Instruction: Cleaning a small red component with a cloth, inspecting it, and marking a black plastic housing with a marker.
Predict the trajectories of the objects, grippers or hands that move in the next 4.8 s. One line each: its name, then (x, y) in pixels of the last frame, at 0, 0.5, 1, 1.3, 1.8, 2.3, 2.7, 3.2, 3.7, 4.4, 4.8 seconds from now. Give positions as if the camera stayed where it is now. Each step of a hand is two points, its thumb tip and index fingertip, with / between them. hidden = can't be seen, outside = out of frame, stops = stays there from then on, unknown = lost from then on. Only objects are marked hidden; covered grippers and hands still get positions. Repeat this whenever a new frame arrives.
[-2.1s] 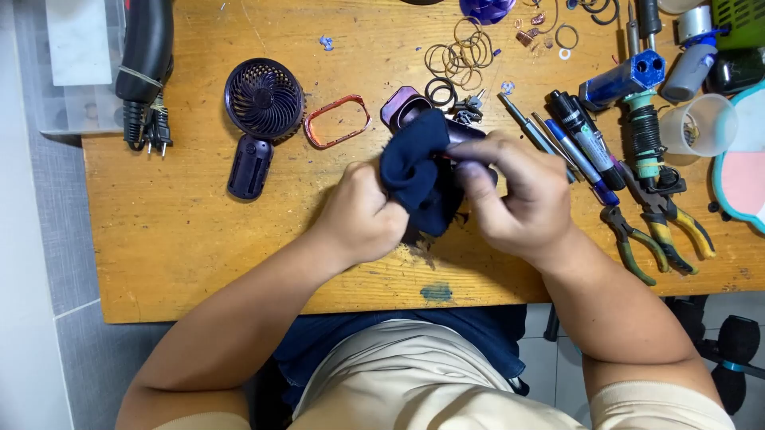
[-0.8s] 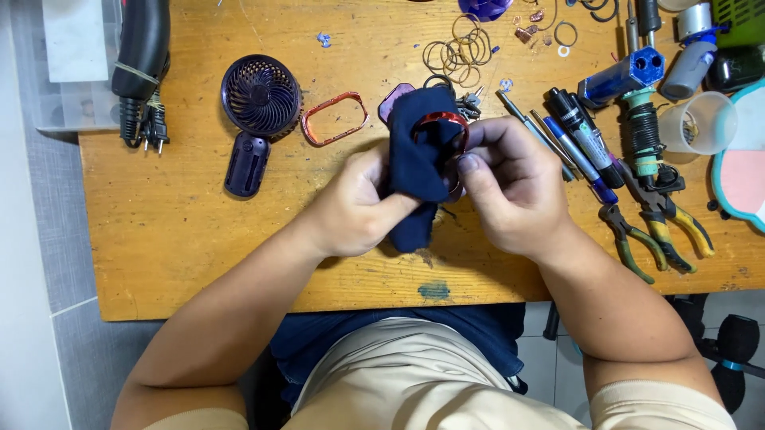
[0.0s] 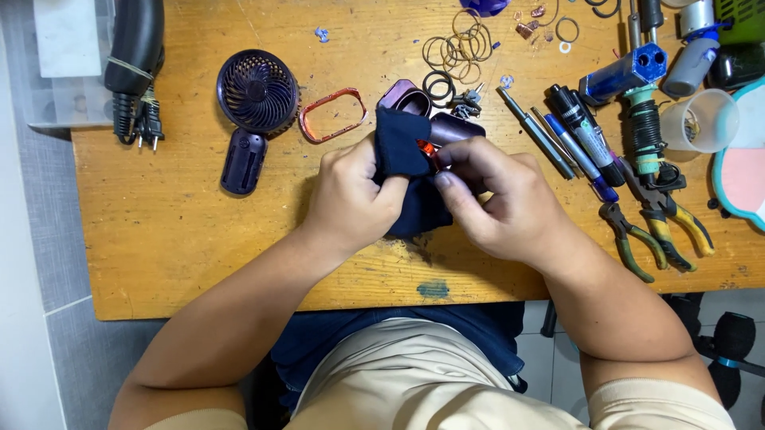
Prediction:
navy blue cloth: (409, 161) (413, 180) (417, 214) (416, 220) (399, 203) (407, 204) (403, 155) (394, 157) (412, 216) (379, 251) (379, 251)
red metallic oval frame: (430, 155) (440, 177) (439, 187) (425, 189) (422, 182) (429, 190) (443, 150) (441, 140) (475, 114) (431, 133) (420, 146)
purple plastic base housing: (404, 100) (404, 100) (404, 100) (404, 100) (404, 100) (404, 100) (404, 100) (404, 100) (404, 100) (397, 144) (406, 148)
left hand: (393, 164)/(394, 177) (393, 183)/(390, 188) (425, 188)/(417, 203) (428, 185)/(432, 196) (422, 176)/(424, 186) (421, 188)/(428, 191) (412, 165)/(432, 140) (387, 139)/(417, 128) (437, 245)/(409, 215) (408, 176)/(401, 151) (403, 188)/(395, 129)
right hand: (449, 179)/(439, 165) (442, 221)/(433, 154) (459, 231)/(426, 150) (443, 192)/(416, 151) (434, 192)/(419, 146) (414, 223)/(414, 151) (427, 179)/(441, 108) (441, 175)/(452, 106) (464, 140)/(485, 75) (429, 157)/(439, 100) (419, 172)/(425, 116)

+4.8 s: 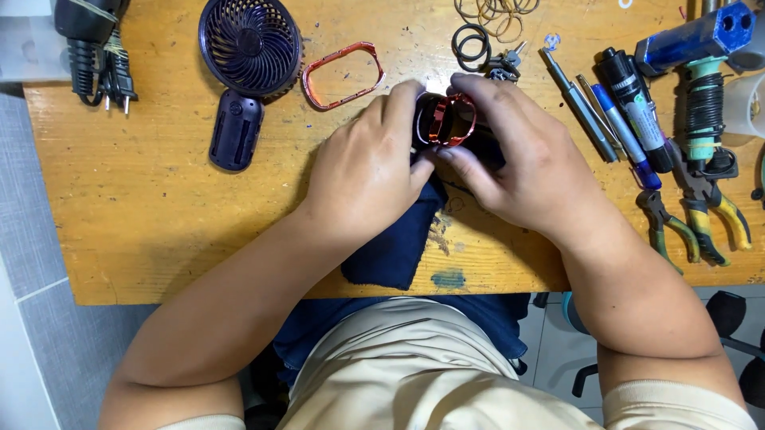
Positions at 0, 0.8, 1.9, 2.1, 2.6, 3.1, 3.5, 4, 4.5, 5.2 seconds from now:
navy blue cloth: (392, 242) (392, 242) (387, 237) (396, 271) (651, 169) (593, 155) (618, 108) (583, 125) (568, 134) (634, 149)
red metallic rounded rectangular frame: (342, 75) (342, 75) (383, 46) (393, 34) (434, 128) (480, 182) (595, 181) (548, 186) (527, 201) (612, 224)
left hand: (419, 164)/(415, 94) (429, 155)/(416, 100) (391, 73)/(377, 70) (398, 85)/(390, 73) (426, 175)/(409, 127) (444, 182)/(458, 190) (398, 244)/(440, 215) unknown
right hand: (446, 150)/(459, 81) (450, 146)/(463, 77) (428, 214)/(432, 202) (440, 247)/(449, 250) outside/(718, 122) (536, 202)/(584, 139) (644, 153)/(665, 101) (601, 162)/(600, 146) (573, 163)/(579, 158) (628, 165)/(613, 135)

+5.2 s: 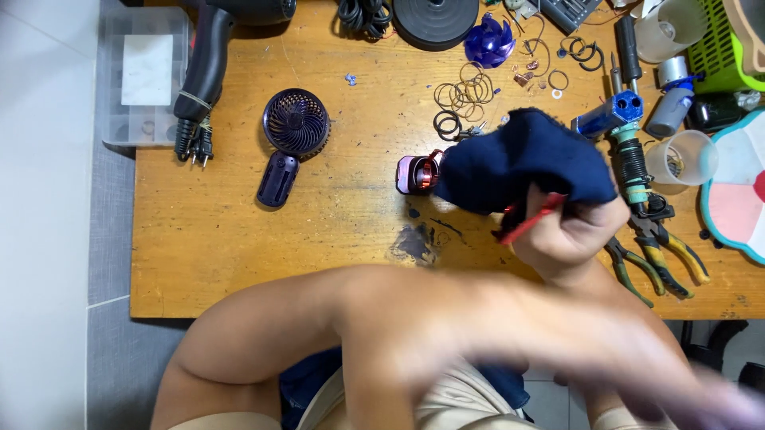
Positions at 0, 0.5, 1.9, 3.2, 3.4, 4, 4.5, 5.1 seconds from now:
navy blue cloth: (524, 164) (494, 189) (488, 200) (473, 208) (466, 198) (472, 188) (467, 223) (437, 220)
red metallic oval frame: (429, 170) (429, 170) (429, 170) (429, 170) (417, 166) (416, 139) (408, 133) (408, 133)
red metallic rounded rectangular frame: (531, 220) (496, 239) (496, 272) (542, 202) (524, 190) (466, 179) (442, 225) (424, 184)
purple plastic base housing: (414, 174) (414, 174) (414, 174) (411, 172) (407, 169) (408, 145) (399, 146) (399, 146)
left hand: (524, 393)/(587, 297) (473, 285)/(431, 243) (479, 282)/(470, 273) (410, 200)/(411, 138) (409, 192)/(406, 150) (402, 170)/(426, 123) (443, 185)/(438, 222) (392, 145)/(412, 167)
right hand: (537, 182)/(526, 164) (487, 199)/(487, 188) (496, 243)/(500, 249) (491, 193)/(492, 201) (487, 174)/(469, 180) (475, 185)/(466, 193) (473, 193)/(467, 225) (442, 226)/(434, 212)

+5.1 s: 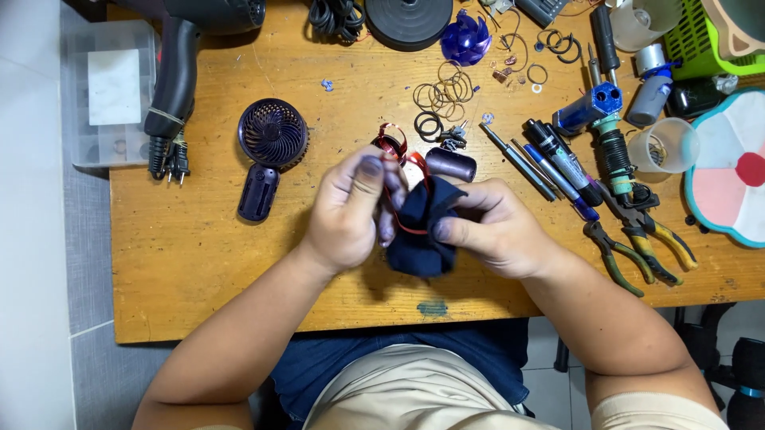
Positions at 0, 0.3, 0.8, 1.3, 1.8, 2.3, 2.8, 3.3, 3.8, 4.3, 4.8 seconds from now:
navy blue cloth: (424, 229) (461, 218) (432, 225) (452, 242) (427, 245) (430, 245) (452, 222) (450, 225) (436, 233) (445, 220) (445, 234)
red metallic rounded rectangular frame: (409, 193) (430, 180) (416, 173) (419, 225) (398, 229) (399, 226) (417, 209) (427, 204) (429, 213) (425, 201) (443, 217)
left hand: (374, 157)/(396, 178) (384, 161)/(419, 185) (391, 155)/(406, 173) (301, 335)/(377, 295) outside outside outside (421, 209)/(422, 193) (422, 212)/(423, 203) (414, 202)/(419, 198) (420, 211)/(427, 212)
right hand: (429, 234)/(421, 221) (469, 207)/(465, 218) (435, 222)/(441, 221) (471, 240)/(458, 243) (429, 240)/(430, 244) (429, 241)/(432, 246) (468, 230)/(463, 227) (451, 210)/(448, 227) (441, 211)/(445, 247) (442, 217)/(450, 239) (449, 209)/(462, 243)

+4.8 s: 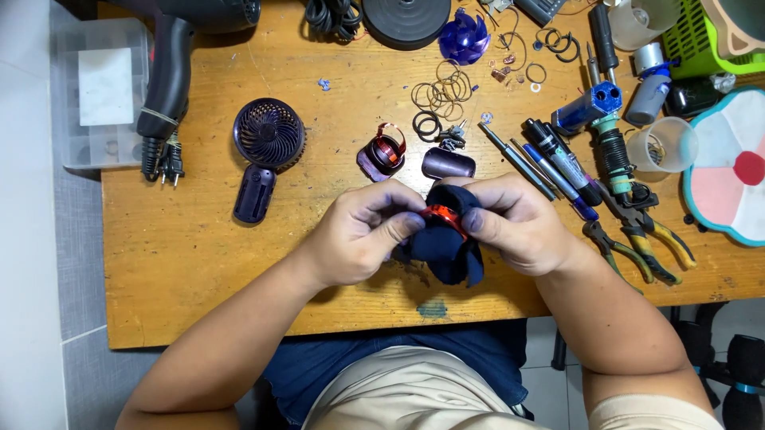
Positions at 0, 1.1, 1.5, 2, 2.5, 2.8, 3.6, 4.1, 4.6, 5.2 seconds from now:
navy blue cloth: (446, 236) (424, 197) (419, 207) (419, 196) (409, 210) (415, 209) (409, 186) (399, 206) (410, 212) (406, 210)
red metallic rounded rectangular frame: (443, 220) (407, 228) hidden hidden hidden (444, 252) hidden hidden hidden hidden
left hand: (420, 213)/(427, 215) (406, 218)/(398, 221) (416, 230)/(412, 224) (424, 231)/(432, 222) (427, 251)/(434, 251) (424, 263)/(437, 254) (435, 241)/(437, 240) (436, 238)/(415, 244) (419, 246)/(399, 257) (409, 234)/(412, 237)
right hand: (449, 211)/(463, 246) (441, 225)/(441, 198) (447, 201)/(433, 191) (456, 189)/(445, 187) (440, 206)/(441, 199) (414, 246)/(422, 209) (468, 185)/(450, 179) (470, 226)/(423, 170) (446, 191)/(428, 176) (432, 195)/(424, 184)

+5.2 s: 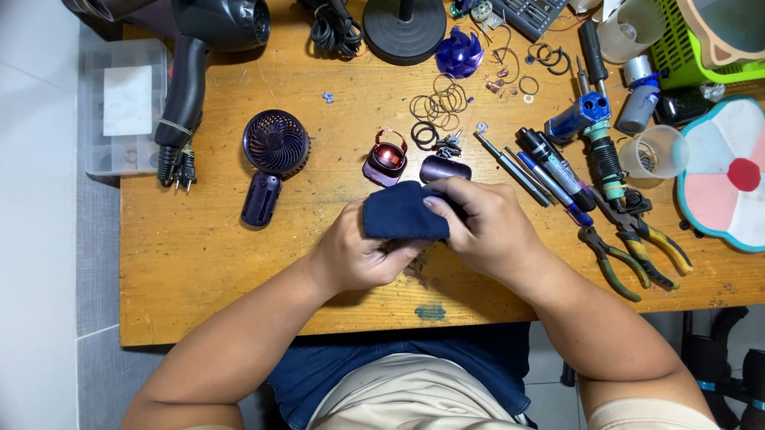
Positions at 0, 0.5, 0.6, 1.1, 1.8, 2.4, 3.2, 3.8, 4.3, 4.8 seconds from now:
navy blue cloth: (404, 213) (422, 201) (426, 203) (439, 212) (439, 209) (416, 199) (422, 192) (439, 199) (395, 249) (393, 263)
red metallic rounded rectangular frame: hidden hidden hidden hidden (441, 264) (422, 237) (397, 199) (385, 215) (380, 200) (395, 211)
left hand: (407, 235)/(410, 238) (427, 247)/(415, 249) (424, 249)/(413, 256) (418, 250)/(429, 254) (425, 253)/(423, 258) (398, 203)/(397, 210) (422, 229)/(388, 172) (363, 174)/(363, 174) (363, 173)/(361, 169) (396, 183)/(387, 177)
right hand: (429, 198)/(422, 188) (419, 205)/(415, 177) (418, 200)/(420, 180) (417, 208)/(418, 193) (421, 211)/(435, 230) (412, 228)/(420, 217) (408, 225)/(419, 226) (425, 231)/(429, 239) (401, 293)/(415, 281) (428, 214)/(415, 174)

